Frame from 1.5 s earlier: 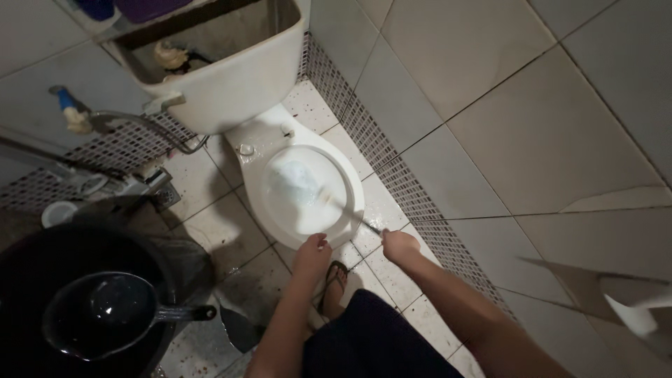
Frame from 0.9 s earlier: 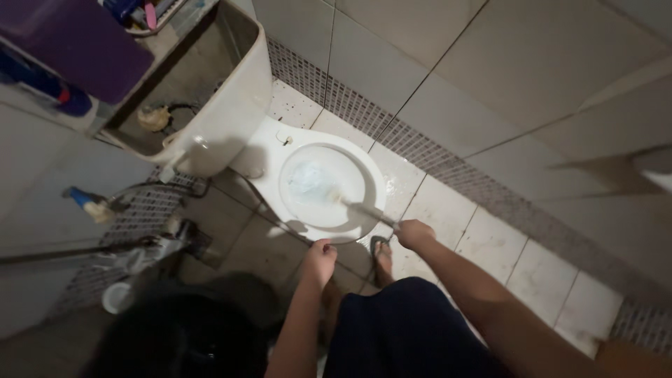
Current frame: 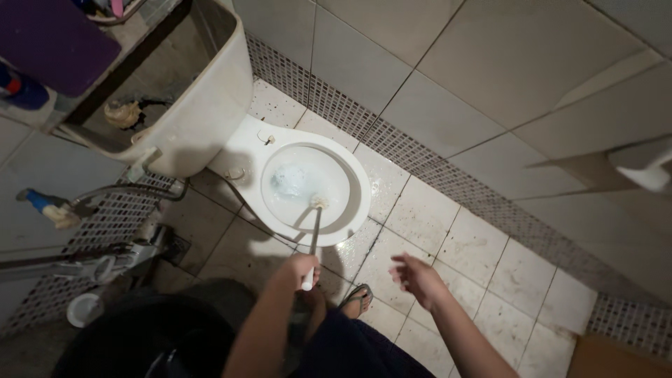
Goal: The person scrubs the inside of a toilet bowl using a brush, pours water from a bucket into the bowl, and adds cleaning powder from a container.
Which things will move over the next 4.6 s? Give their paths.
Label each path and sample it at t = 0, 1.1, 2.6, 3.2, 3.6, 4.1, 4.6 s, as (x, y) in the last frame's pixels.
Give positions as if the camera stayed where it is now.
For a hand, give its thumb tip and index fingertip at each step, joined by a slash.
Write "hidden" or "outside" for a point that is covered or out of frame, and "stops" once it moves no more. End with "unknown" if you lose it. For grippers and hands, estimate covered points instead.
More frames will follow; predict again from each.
long-handled toilet brush: (314, 239) (315, 185) (287, 211) (342, 218) (326, 218) (352, 202) (350, 206)
left hand: (318, 261)/(318, 266) (302, 233)/(300, 232) (300, 245)/(292, 243) (334, 253)/(325, 248) (329, 250)/(322, 247) (354, 231)/(351, 238) (361, 248)/(361, 250)
right hand: (405, 255)/(391, 261) (416, 279)/(406, 282) (420, 278)/(411, 280) (419, 275)/(411, 278) (414, 275)/(407, 279) (415, 274)/(408, 278) (379, 249)/(373, 256)

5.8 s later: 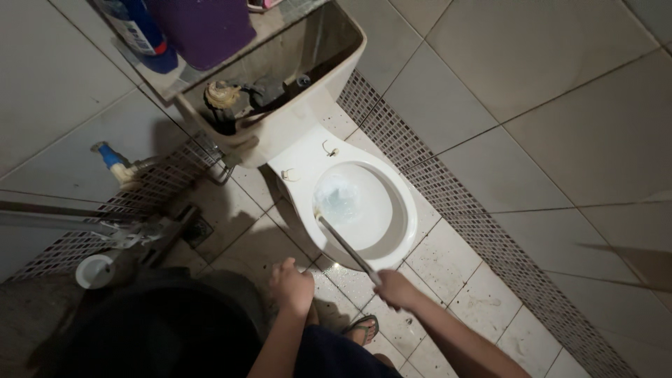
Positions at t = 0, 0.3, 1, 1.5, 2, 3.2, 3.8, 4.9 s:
long-handled toilet brush: (352, 252) (343, 241) (341, 242) (379, 212) (361, 199) (337, 214) (309, 186) (304, 184)
left hand: (305, 272)/(293, 259) (302, 270)/(292, 258) (301, 273)/(291, 264) (297, 275)/(287, 267) (297, 274)/(287, 265) (286, 256)/(276, 250) (264, 259)/(254, 250) (263, 265)/(253, 257)
right hand: (375, 277)/(376, 280) (362, 266)/(364, 267) (364, 265)/(369, 273) (405, 241)/(404, 231) (387, 229)/(388, 229) (352, 261)/(350, 268) (322, 226)/(324, 220) (308, 223)/(314, 207)

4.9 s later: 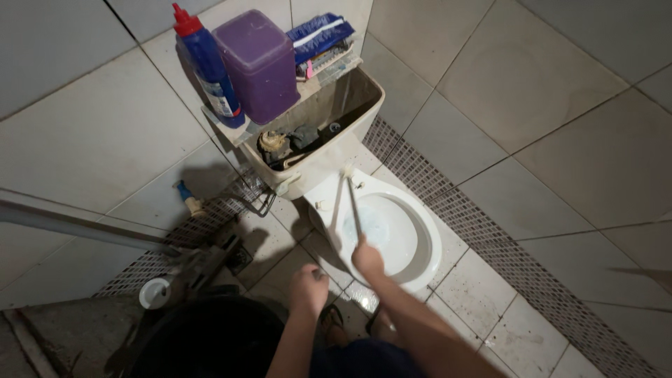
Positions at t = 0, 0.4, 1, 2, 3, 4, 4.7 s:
long-handled toilet brush: (355, 210) (347, 214) (350, 217) (327, 245) (329, 242) (380, 269) (381, 258)
left hand: (322, 273)/(314, 267) (324, 274)/(316, 267) (321, 279)/(313, 271) (318, 280)/(309, 272) (313, 288)/(303, 279) stops
right hand: (358, 244)/(363, 231) (349, 246)/(354, 234) (350, 258)/(356, 239) (332, 284)/(339, 271) (334, 271)/(334, 280) (397, 308)/(399, 304) (391, 308)/(393, 303)

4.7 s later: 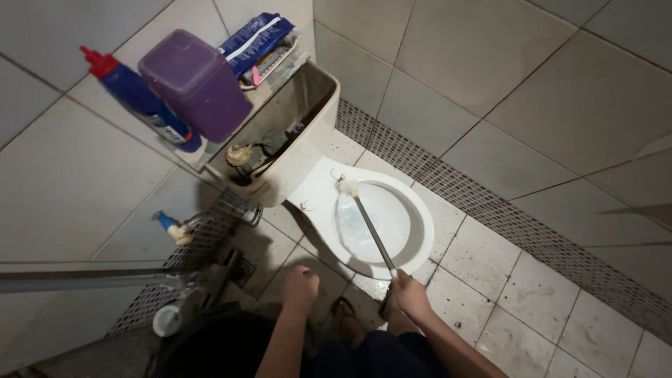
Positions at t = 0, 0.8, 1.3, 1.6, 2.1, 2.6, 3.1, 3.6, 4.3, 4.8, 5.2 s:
long-handled toilet brush: (374, 234) (334, 202) (320, 227) (324, 216) (329, 206) (340, 245) (375, 247) (356, 199) (327, 244) (353, 238) (378, 236)
left hand: (315, 278)/(307, 271) (310, 285)/(303, 277) (311, 286)/(305, 279) (311, 284)/(304, 277) (316, 285)/(311, 278) (321, 278)/(313, 272) (322, 275)/(314, 270) (328, 264)/(321, 262) (327, 271)/(320, 268) (333, 275)/(327, 270) (348, 281)/(338, 277)
right hand: (392, 279)/(394, 273) (337, 243)/(343, 238) (334, 278)/(337, 266) (336, 264)/(340, 251) (336, 251)/(343, 242) (374, 296)/(377, 281) (394, 269)/(396, 268) (374, 227)/(375, 220) (347, 279)/(348, 266) (392, 263)/(381, 247) (422, 260)/(416, 244)

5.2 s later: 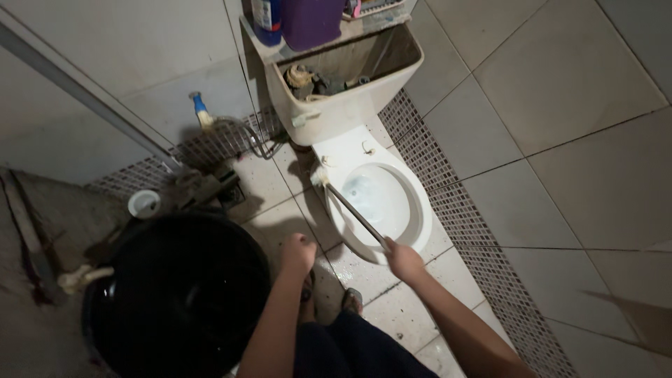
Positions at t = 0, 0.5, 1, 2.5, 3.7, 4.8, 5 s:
long-handled toilet brush: (357, 215) (383, 222) (376, 245) (345, 207) (332, 233) (376, 190) (370, 184)
left hand: (312, 243)/(304, 236) (316, 265)/(311, 260) (316, 270)/(310, 267) (312, 271)/(303, 264) (308, 274)/(302, 271) (298, 273)/(293, 272) (299, 273)/(293, 270)
right hand: (387, 252)/(387, 238) (398, 244)/(403, 244) (386, 259)/(389, 268) (358, 244)/(363, 237) (357, 262)/(357, 249) (395, 232)/(393, 214) (385, 222)/(387, 209)

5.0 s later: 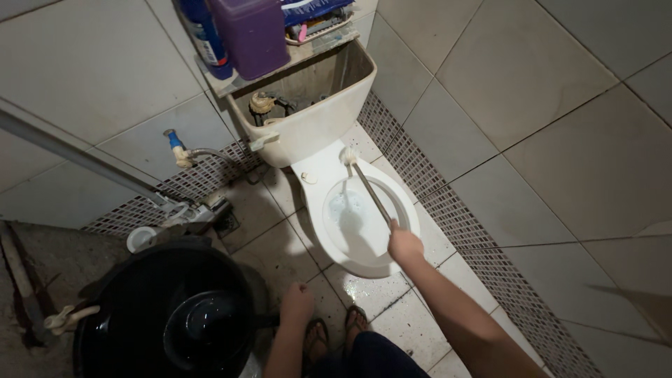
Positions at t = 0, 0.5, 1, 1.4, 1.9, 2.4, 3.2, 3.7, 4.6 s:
long-handled toilet brush: (374, 195) (351, 220) (351, 202) (345, 205) (363, 233) (361, 222) (361, 251) (398, 270) (476, 261)
left hand: (307, 290)/(302, 287) (306, 291)/(301, 287) (303, 290)/(297, 287) (302, 292)/(296, 289) (298, 307)/(292, 304) (301, 298)/(296, 295) (325, 284)/(320, 279) (346, 295)/(340, 290) (368, 304)/(360, 297)
right hand: (392, 233)/(394, 219) (375, 260)/(378, 245) (366, 246)/(370, 230) (366, 244)/(367, 229) (380, 259)/(380, 256) (380, 260)/(383, 246) (378, 294)/(382, 279) (445, 287)/(425, 272) (505, 295)/(500, 279)

